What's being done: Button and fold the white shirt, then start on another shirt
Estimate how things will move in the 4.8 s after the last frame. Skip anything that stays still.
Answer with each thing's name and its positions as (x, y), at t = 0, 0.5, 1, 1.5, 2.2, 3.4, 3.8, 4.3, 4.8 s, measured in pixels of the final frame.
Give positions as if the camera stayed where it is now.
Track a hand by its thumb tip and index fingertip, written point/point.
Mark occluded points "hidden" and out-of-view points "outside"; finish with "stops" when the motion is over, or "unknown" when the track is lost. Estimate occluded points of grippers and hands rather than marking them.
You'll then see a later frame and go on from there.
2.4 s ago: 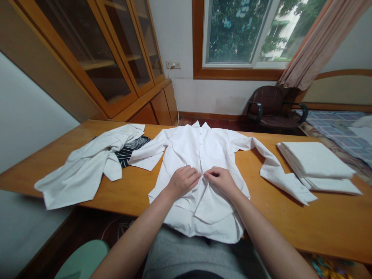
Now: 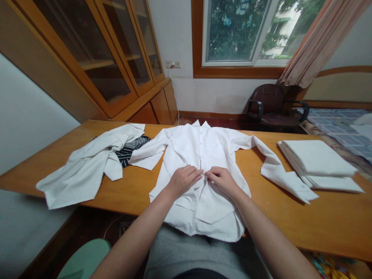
left hand: (201, 177)/(203, 172) (201, 178)/(201, 175) (200, 177)/(200, 176) stops

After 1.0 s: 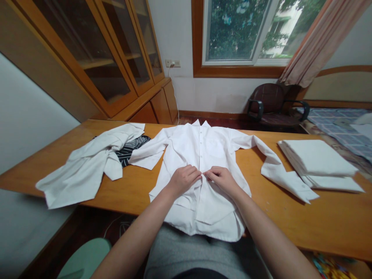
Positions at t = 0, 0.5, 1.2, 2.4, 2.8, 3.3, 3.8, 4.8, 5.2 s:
right hand: (206, 174)/(208, 182) (207, 173)/(208, 182) (205, 174)/(203, 175) stops

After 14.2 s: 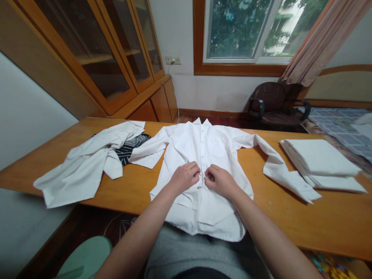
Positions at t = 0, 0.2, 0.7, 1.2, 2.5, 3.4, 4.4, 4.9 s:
white button-up shirt: (202, 170) (202, 170) (203, 170) (202, 170) (202, 171) (203, 173) (211, 179) (216, 181)
left hand: (196, 174)/(198, 175) (196, 174)/(198, 175) (196, 174)/(198, 175) (195, 174)/(198, 175) (196, 174)/(197, 175) (195, 177)/(197, 178) (195, 171)/(197, 163) (201, 170)/(203, 159)
right hand: (207, 179)/(207, 178) (207, 179)/(207, 178) (206, 178)/(206, 178) (205, 179)/(206, 179) (203, 181)/(205, 186) (210, 174)/(207, 164) (225, 197)/(220, 183) (226, 176)/(221, 169)

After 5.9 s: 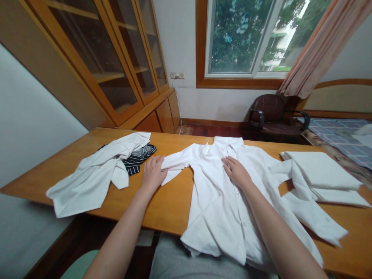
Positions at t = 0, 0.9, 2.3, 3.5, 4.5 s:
white button-up shirt: (231, 193) (231, 192) (218, 189) (217, 190) (213, 185)
left hand: (166, 169)/(165, 158) (146, 165)/(142, 161) (165, 165)/(165, 158) (190, 154)/(186, 146) (204, 147)/(203, 141)
right hand: (225, 165)/(221, 160) (225, 165)/(222, 162) (226, 160)/(224, 155) (224, 155)/(226, 148) (229, 151)/(229, 144)

